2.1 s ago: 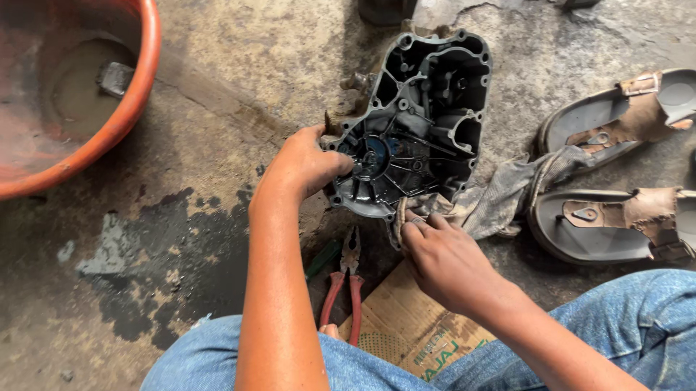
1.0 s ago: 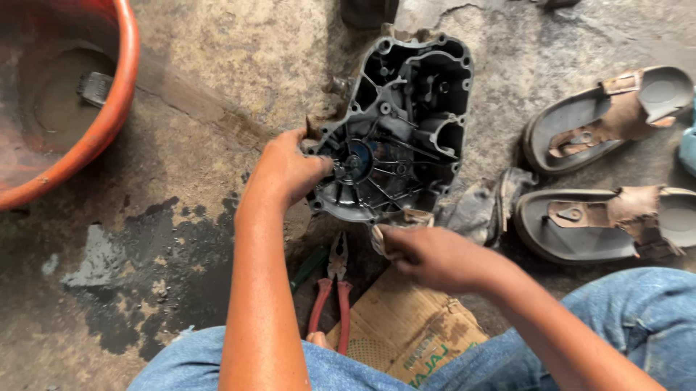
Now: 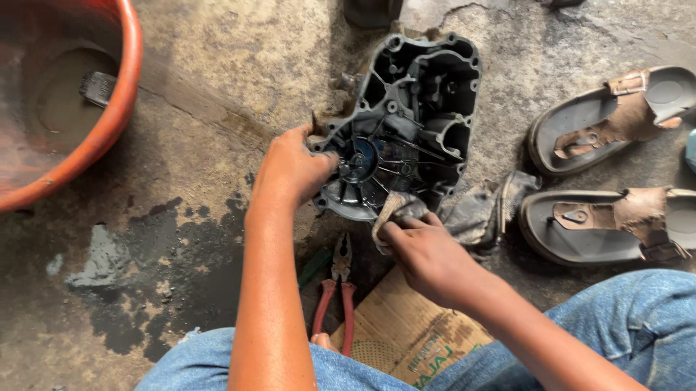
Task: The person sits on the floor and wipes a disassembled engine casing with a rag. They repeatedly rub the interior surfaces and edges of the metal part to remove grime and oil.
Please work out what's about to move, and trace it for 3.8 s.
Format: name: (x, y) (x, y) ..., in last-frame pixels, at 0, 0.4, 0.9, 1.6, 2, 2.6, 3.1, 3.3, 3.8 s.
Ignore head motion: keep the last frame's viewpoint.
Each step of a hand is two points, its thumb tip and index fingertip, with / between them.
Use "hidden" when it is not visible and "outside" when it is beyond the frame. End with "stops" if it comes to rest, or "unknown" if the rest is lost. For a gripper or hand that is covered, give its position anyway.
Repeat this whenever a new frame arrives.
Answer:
grey metal engine casing: (400, 136) (405, 136) (404, 132) (407, 134) (412, 133) (412, 128) (422, 128) (419, 135) (411, 138)
dirty grey rag: (462, 215) (460, 196) (463, 210) (462, 213) (468, 211) (464, 207) (471, 209) (465, 211) (462, 226)
left hand: (331, 160)/(307, 124) (335, 166)/(310, 120) (327, 172)/(319, 134) (333, 180)/(317, 138) (341, 176)/(320, 147) (344, 173)/(321, 118) (345, 166)/(331, 117) (344, 166)/(330, 117) (336, 167)/(324, 131)
right hand: (401, 252)/(393, 238) (479, 156)/(471, 155) (385, 231)/(385, 216) (390, 233)/(390, 216) (385, 226)/(385, 198) (394, 230)/(396, 203) (393, 213)/(400, 186) (393, 217)/(402, 196) (477, 167)/(472, 167)

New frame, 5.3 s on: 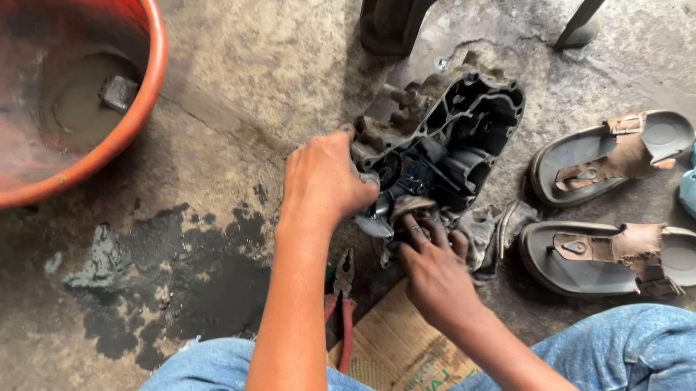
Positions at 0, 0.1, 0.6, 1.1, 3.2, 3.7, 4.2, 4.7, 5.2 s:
grey metal engine casing: (437, 152) (437, 148) (448, 143) (457, 143) (421, 155) (420, 152) (426, 155) (423, 147) (420, 147)
dirty grey rag: (476, 230) (478, 227) (479, 231) (480, 232) (540, 198) (540, 191) (463, 195) (466, 200) (452, 206)
left hand: (365, 186)/(350, 139) (368, 185)/(350, 143) (379, 183)/(358, 153) (387, 182)/(368, 147) (360, 175)/(350, 151) (362, 177)/(347, 151) (367, 179)/(340, 146) (357, 180)/(342, 164) (353, 178)/(340, 160)
right hand: (425, 268)/(414, 252) (421, 267)/(415, 248) (420, 253)/(424, 229) (407, 247)/(412, 218) (648, 144)/(650, 135) (528, 174)/(541, 158) (462, 196)/(464, 183) (410, 232)/(409, 221) (399, 226)/(403, 215)

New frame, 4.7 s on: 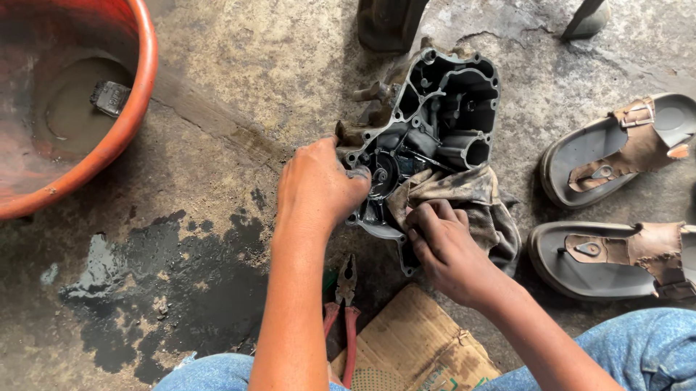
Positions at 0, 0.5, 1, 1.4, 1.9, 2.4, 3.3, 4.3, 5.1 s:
dirty grey rag: (468, 204) (454, 209) (447, 209) (451, 204) (492, 173) (454, 184) (463, 197) (580, 223) (492, 201)
left hand: (356, 183)/(341, 167) (352, 181)/(340, 162) (355, 182)/(340, 161) (355, 176)/(339, 157) (358, 177)/(345, 157) (355, 180)/(344, 158) (355, 180)/(337, 145) (364, 181)/(349, 154) (369, 181)/(342, 152)
right hand: (411, 236)/(410, 225) (400, 230)/(404, 219) (400, 223)/(400, 217) (418, 210)/(410, 205) (468, 193)/(459, 175) (440, 230)/(434, 213) (423, 246)/(418, 223) (587, 175)/(571, 173) (427, 246)/(417, 205)

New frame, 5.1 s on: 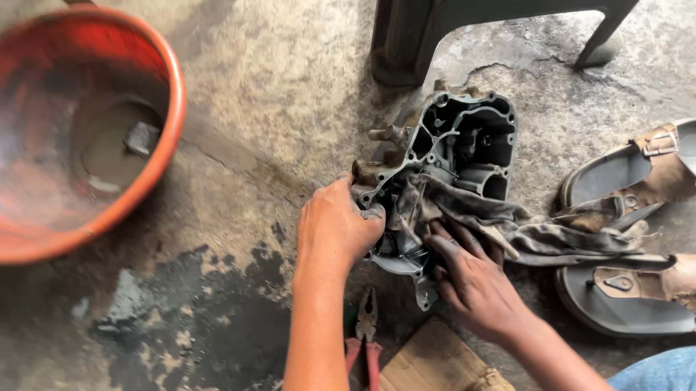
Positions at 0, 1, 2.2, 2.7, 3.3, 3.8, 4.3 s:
grey metal engine casing: (437, 185) (438, 180) (426, 183) (427, 180) (427, 181) (423, 178) (422, 178)
dirty grey rag: (506, 228) (503, 217) (496, 217) (501, 220) (539, 239) (507, 222) (498, 229)
left hand: (379, 209)/(351, 179) (375, 207)/(354, 186) (369, 210)/(350, 187) (358, 211)/(331, 179) (358, 211)/(332, 178) (356, 211)/(338, 180) (350, 208)/(326, 172)
right hand: (440, 275)/(428, 232) (423, 238)/(427, 186) (419, 243)/(439, 201) (417, 258)/(436, 208) (430, 283)/(433, 288) (419, 238)/(421, 208) (422, 249)/(423, 211)

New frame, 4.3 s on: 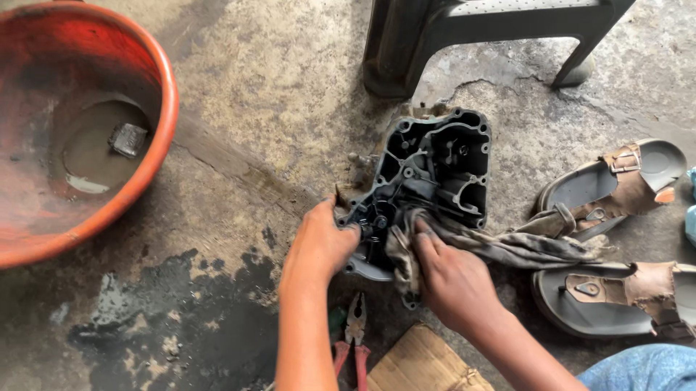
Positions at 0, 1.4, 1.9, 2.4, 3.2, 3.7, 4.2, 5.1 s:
dirty grey rag: (489, 244) (488, 246) (484, 253) (520, 260) (521, 253) (522, 253) (507, 242) (518, 246)
left hand: (353, 227)/(327, 192) (360, 232)/(349, 207) (360, 231)/(343, 209) (364, 233)/(345, 207) (365, 237)/(343, 205) (366, 234)/(344, 206) (364, 236)/(354, 209) (364, 237)/(354, 212)
right hand: (419, 264)/(419, 228) (432, 243)/(439, 230) (454, 276)/(467, 264) (539, 227)/(539, 210) (521, 254)/(512, 239) (496, 297)/(502, 275) (493, 245)/(495, 224) (419, 240)/(421, 222)

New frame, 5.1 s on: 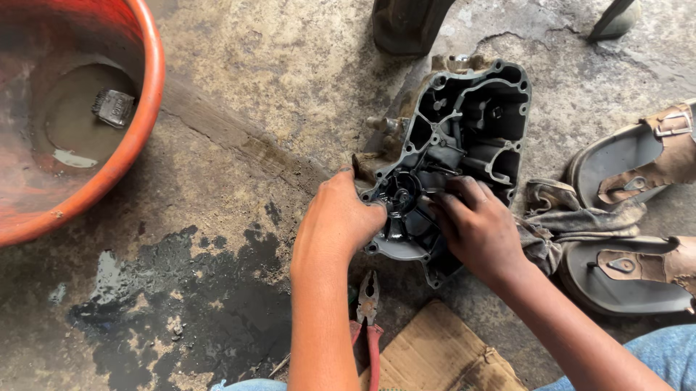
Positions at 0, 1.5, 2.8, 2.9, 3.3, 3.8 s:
right hand: (434, 214)/(438, 194) (455, 229)/(443, 199) (455, 226)/(453, 201) (461, 234)/(458, 209) (464, 227)/(461, 198) (460, 233)/(454, 210)

